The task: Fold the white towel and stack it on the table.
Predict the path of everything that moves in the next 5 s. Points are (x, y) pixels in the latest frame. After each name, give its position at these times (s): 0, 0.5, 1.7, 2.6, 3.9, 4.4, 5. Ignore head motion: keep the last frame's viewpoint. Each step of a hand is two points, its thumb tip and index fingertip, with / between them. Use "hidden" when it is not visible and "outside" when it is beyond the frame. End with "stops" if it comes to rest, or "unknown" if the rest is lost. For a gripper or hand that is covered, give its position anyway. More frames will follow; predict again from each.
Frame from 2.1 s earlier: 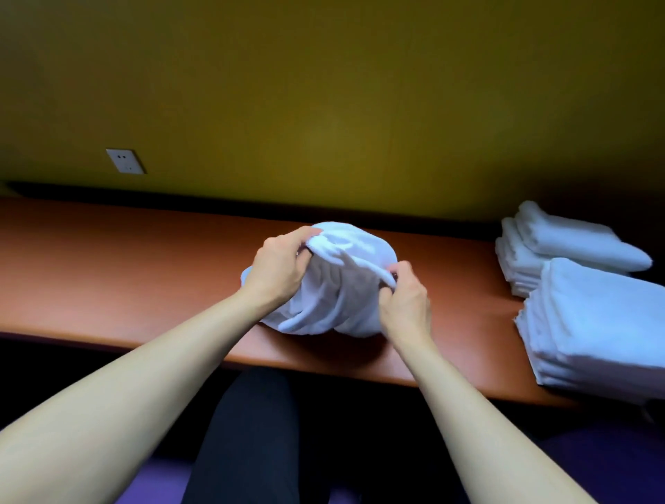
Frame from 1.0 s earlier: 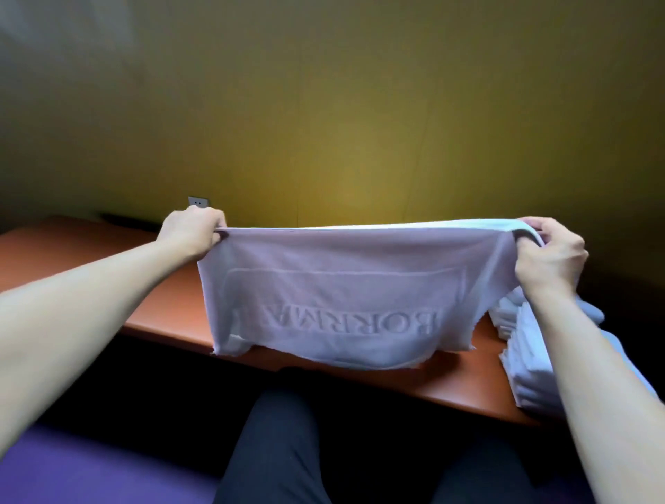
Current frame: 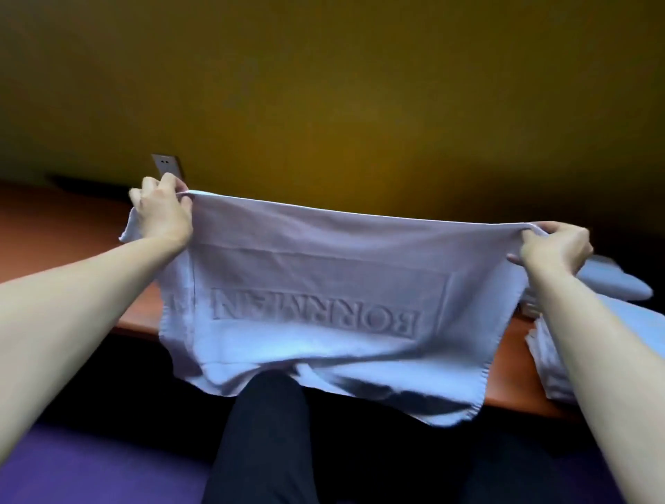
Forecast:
white embossed towel: (338, 307) (333, 294) (340, 303) (337, 299) (359, 293) (428, 286) (350, 281)
left hand: (181, 197)/(184, 195) (252, 192)/(244, 192) (274, 245)/(264, 234) (390, 327)/(390, 306) (471, 350)/(462, 348) (516, 326)/(498, 335) (307, 285)/(309, 310)
right hand: (529, 237)/(522, 229) (480, 229)/(477, 230) (432, 266)/(444, 257) (451, 281)/(464, 270) (489, 240)/(488, 247) unknown

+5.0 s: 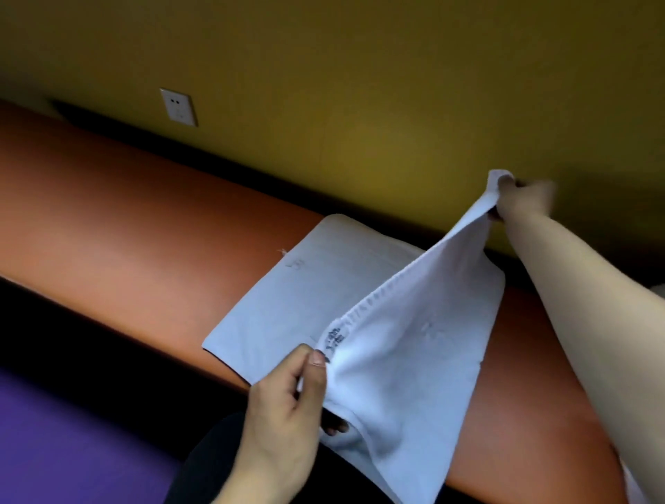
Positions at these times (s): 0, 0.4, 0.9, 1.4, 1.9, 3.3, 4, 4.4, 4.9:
white embossed towel: (390, 333) (343, 327) (347, 330) (357, 333) (376, 446) (370, 339) (372, 342) (360, 337) (315, 314)
left hand: (324, 356)/(321, 394) (210, 319)/(226, 334) (227, 326)/(205, 333) (225, 339)/(223, 341) (215, 478)/(224, 430) (297, 250)/(288, 267) (353, 349)/(359, 318) (285, 347)/(280, 315) (250, 335)/(263, 315)
right hand: (502, 180)/(496, 197) (376, 165)/(372, 172) (417, 395)/(423, 391) (408, 462)/(406, 464) outside (467, 288)/(463, 299) (455, 389)/(478, 401) (439, 353)/(437, 362) (273, 334)/(277, 346)

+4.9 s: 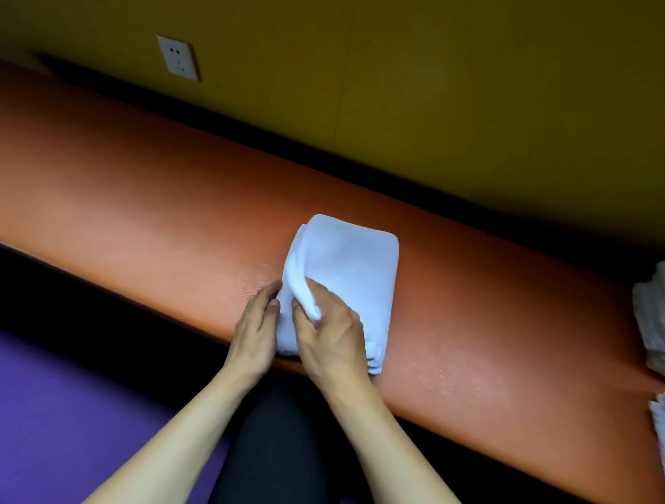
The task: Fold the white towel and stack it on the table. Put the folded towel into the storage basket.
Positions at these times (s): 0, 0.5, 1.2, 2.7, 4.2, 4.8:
white embossed towel: (343, 281) (332, 286) (334, 289) outside outside outside
stack of white terry towels: (659, 426) (659, 426) (659, 426) (659, 426) (659, 426) outside
left hand: (274, 302)/(286, 283) (309, 309)/(309, 281) (293, 291)/(279, 284) outside/(625, 386) outside outside
right hand: (303, 300)/(307, 313) (340, 308)/(343, 293) (356, 323)/(388, 288) outside outside outside

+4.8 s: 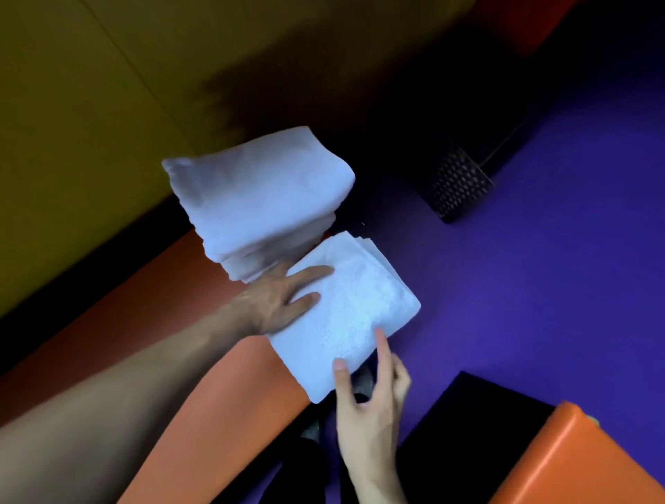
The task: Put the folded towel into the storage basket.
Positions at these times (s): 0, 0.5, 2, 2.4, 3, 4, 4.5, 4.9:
stack of white terry towels: (343, 312) (355, 320) (357, 337) (476, 305) outside (616, 7) (488, 76) (491, 80)
left hand: (318, 294)/(331, 269) (336, 337)/(339, 292) (352, 358)/(351, 310) (497, 331)/(490, 268) outside (630, 3)/outside (491, 78)/(479, 64) (498, 87)/(482, 73)
right hand: (335, 365)/(378, 330) (355, 349)/(376, 313) (372, 361)/(394, 318) (517, 336)/(540, 280) outside outside (502, 71)/(494, 51) (503, 79)/(493, 60)

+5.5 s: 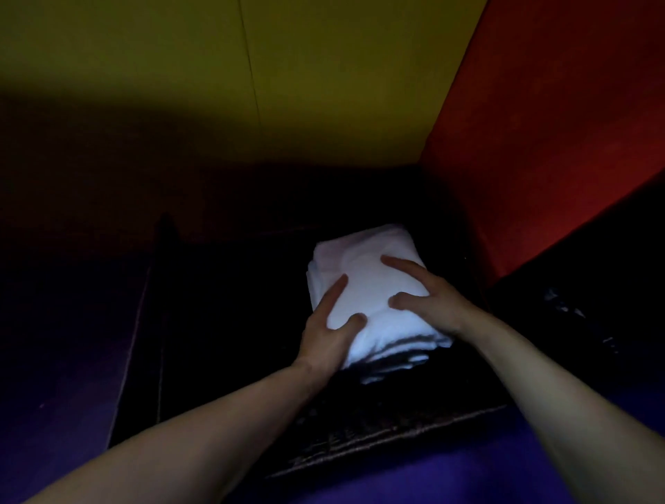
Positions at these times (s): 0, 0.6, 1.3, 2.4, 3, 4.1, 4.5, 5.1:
stack of white terry towels: (374, 296) (378, 317) (403, 305) stops
left hand: (360, 313)/(346, 275) (374, 337)/(362, 298) unknown
right hand: (388, 298)/(380, 257) (409, 337)/(406, 302) (291, 303)/(326, 118) unknown

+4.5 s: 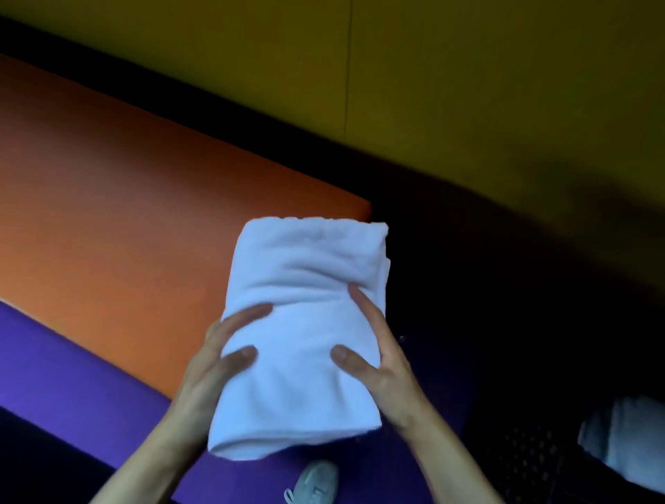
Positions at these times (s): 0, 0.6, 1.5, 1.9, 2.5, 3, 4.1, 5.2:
white embossed towel: (303, 327) (527, 394) outside outside (610, 438) (608, 442) hidden hidden
stack of smooth white towels: (303, 353) (514, 434) outside outside (605, 469) (606, 472) hidden hidden
dark woven basket lid: (538, 408) (538, 408) (538, 408) (538, 408) (538, 408) (538, 408) (646, 462) outside
left hand: (253, 350)/(262, 304) (418, 378)/(457, 346) outside (641, 459)/(659, 442) (579, 433)/(590, 411) (595, 435)/(613, 411) outside outside
right hand: (330, 356)/(349, 291) (520, 414)/(535, 349) outside outside (592, 440)/(603, 412) (595, 435)/(609, 408) outside outside

